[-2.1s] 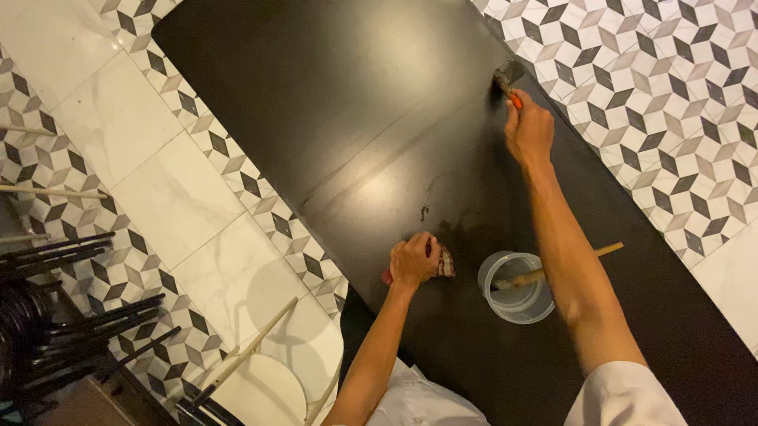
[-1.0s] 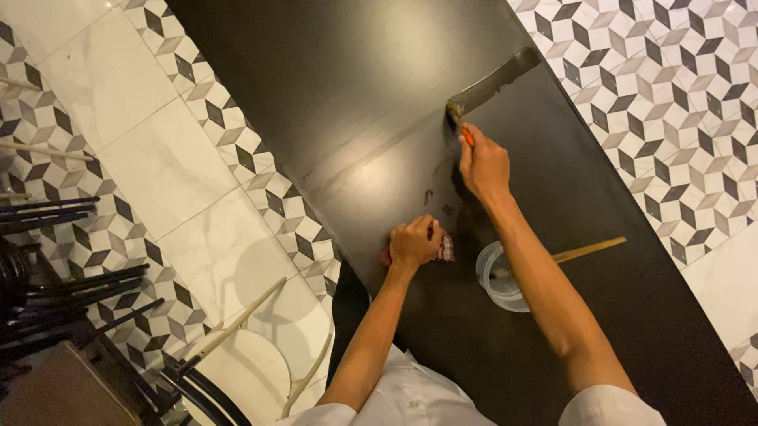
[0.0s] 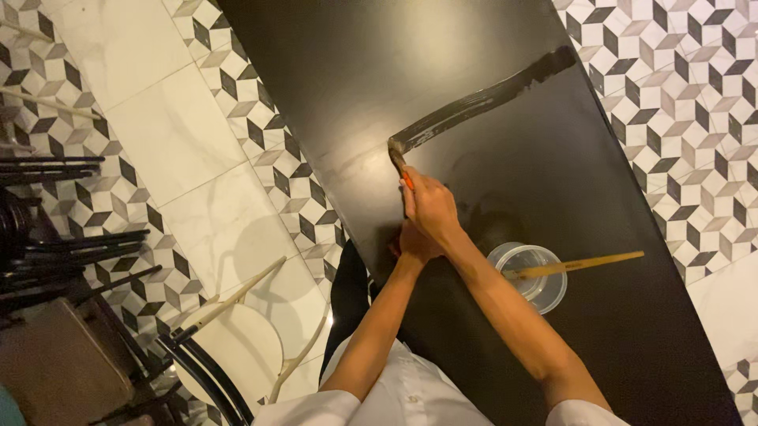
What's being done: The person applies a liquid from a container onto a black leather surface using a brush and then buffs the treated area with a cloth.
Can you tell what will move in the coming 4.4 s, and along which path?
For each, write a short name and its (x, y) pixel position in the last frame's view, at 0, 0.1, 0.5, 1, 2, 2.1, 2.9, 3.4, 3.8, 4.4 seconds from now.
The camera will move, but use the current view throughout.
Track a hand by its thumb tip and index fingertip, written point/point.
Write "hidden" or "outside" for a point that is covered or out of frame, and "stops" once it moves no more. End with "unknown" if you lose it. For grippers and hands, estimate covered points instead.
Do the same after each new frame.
paintbrush with orange-tipped handle: (402, 167) (394, 171) (362, 185) (338, 202) (364, 185) (367, 184) (414, 160) (453, 145) (482, 126) (507, 110)
red and white checked cloth: (449, 244) (449, 244) (450, 243) (448, 245) (451, 244) (452, 244) (433, 245) (440, 241) (442, 239) (446, 233)
right hand: (404, 184)/(406, 167) (396, 188)/(398, 171) (367, 203)/(369, 186) (345, 213)/(344, 198) (382, 187)/(377, 181) (386, 184)/(380, 179) (431, 160)/(425, 157) (467, 145)/(462, 142) (498, 127)/(494, 125) (523, 112)/(518, 109)

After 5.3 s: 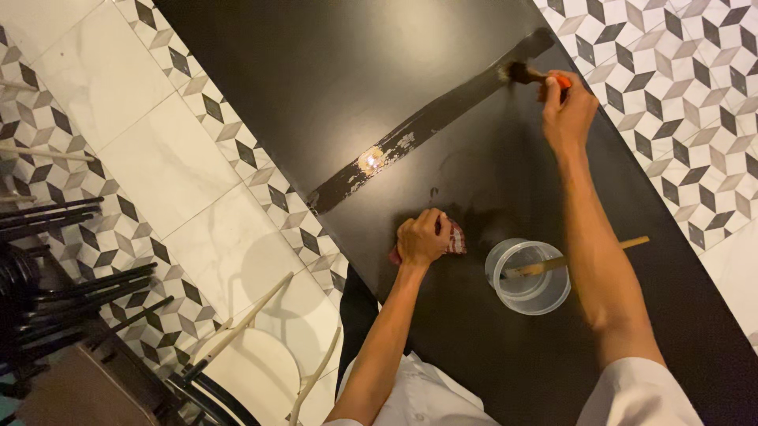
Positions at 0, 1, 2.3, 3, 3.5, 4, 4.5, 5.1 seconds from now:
paintbrush with orange-tipped handle: (538, 77) (578, 45) (566, 67) (533, 92) (499, 110) (465, 139) (427, 168) (383, 194)
red and white checked cloth: (442, 243) (442, 243) (442, 241) (443, 241) (443, 241) (441, 242) (438, 246) (398, 253)
right hand: (553, 76)/(550, 74) (586, 52)/(588, 45) (569, 75)/(575, 68) (535, 103)/(542, 94) (502, 126)/(509, 113) (471, 157)/(476, 139) (439, 185)/(441, 167) (398, 210)/(398, 193)

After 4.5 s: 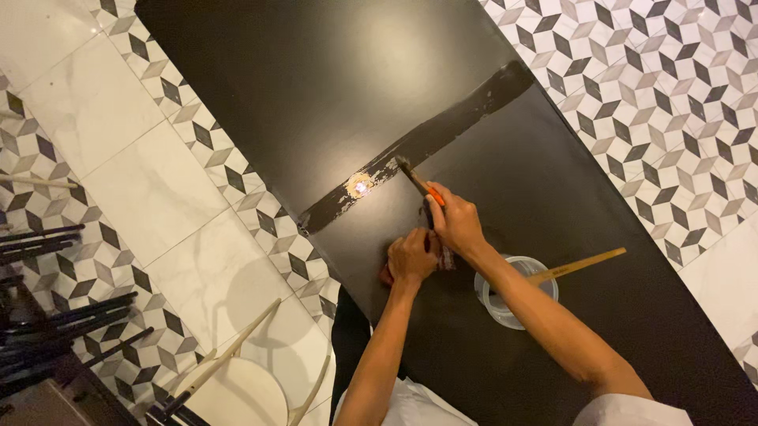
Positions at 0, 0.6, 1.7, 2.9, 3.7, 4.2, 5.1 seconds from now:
paintbrush with orange-tipped handle: (419, 182) (381, 207) (331, 242) (537, 307) (502, 313) (502, 304) (502, 304)
red and white checked cloth: (431, 259) (392, 268) (437, 253) (431, 263) (404, 281) (404, 280) (353, 266)
left hand: (432, 231)/(427, 240) (435, 237)/(420, 228) (432, 228)/(426, 233) (438, 241)/(432, 238) (414, 254)/(414, 257) (418, 243)/(429, 257) (357, 218)/(374, 230)
right hand: (430, 199)/(432, 182) (392, 223)/(392, 207) (341, 254)/(339, 239) (554, 322)/(547, 309) (510, 318)/(529, 327) (408, 299)/(427, 290) (339, 285)/(361, 267)

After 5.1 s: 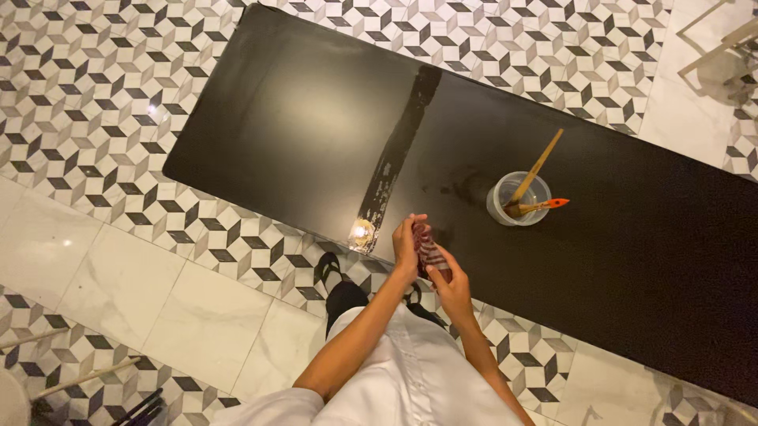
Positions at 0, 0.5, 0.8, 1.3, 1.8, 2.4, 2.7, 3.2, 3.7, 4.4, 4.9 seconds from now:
red and white checked cloth: (429, 251) (375, 251) (353, 254) (347, 253) (350, 246) (359, 230) (368, 212) (382, 172) (395, 143) (416, 101) (428, 77)
left hand: (409, 216)/(425, 218) (371, 264)/(376, 234) (346, 261)/(353, 244) (337, 258)/(344, 243) (337, 243)/(344, 237) (347, 231)/(353, 224) (356, 212)/(363, 204) (367, 174)/(375, 164) (381, 144)/(387, 135) (404, 109)/(408, 94) (416, 78)/(420, 71)
right hand: (429, 268)/(434, 248) (373, 262)/(383, 246) (356, 265)/(362, 249) (352, 266)/(357, 248) (356, 256)/(358, 242) (364, 242)/(367, 228) (373, 223)/(377, 209) (387, 182)/(391, 170) (401, 149)/(404, 138) (421, 108)/(425, 98) (434, 84)/(436, 74)

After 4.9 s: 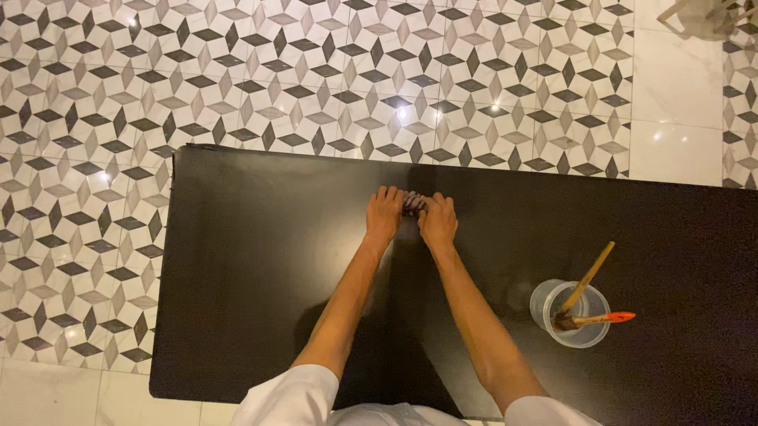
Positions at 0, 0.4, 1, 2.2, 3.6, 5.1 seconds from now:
red and white checked cloth: (413, 202) (414, 180) (408, 172) (404, 221) (393, 378) outside
left hand: (398, 203)/(401, 195) (400, 186)/(401, 178) (410, 189)/(400, 176) (413, 238)/(398, 230) (401, 389)/(384, 383) outside
right hand: (423, 212)/(423, 198) (423, 190)/(423, 175) (421, 169)/(412, 157) (407, 213)/(402, 208) (397, 380)/(390, 370) outside

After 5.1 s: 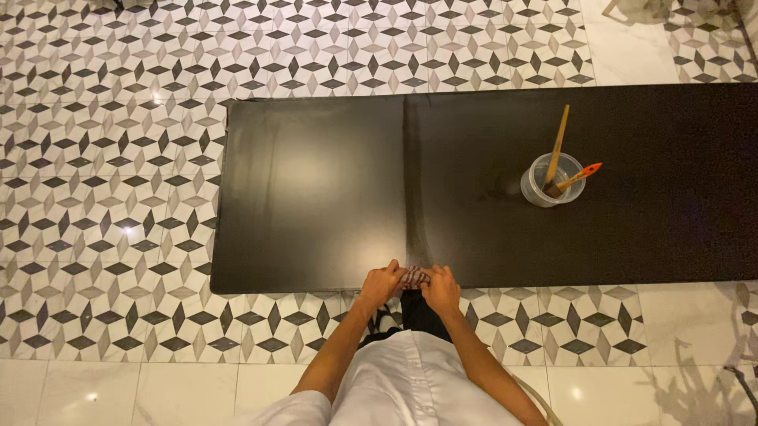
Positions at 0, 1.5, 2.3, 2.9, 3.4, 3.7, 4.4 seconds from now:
red and white checked cloth: (413, 277) (414, 233) (415, 173) (415, 128) (415, 104) (410, 102) (402, 106)
left hand: (402, 286)/(402, 272) (401, 240)/(406, 228) (402, 178)/(407, 167) (402, 132)/(407, 123) (413, 117)/(405, 109) (414, 115)/(404, 112) (413, 116)/(401, 116)
right hand: (423, 284)/(423, 269) (425, 240)/(426, 226) (424, 176)/(425, 165) (425, 131)/(425, 119) (425, 100)/(420, 92) (417, 95)/(411, 91) (403, 98)/(401, 98)

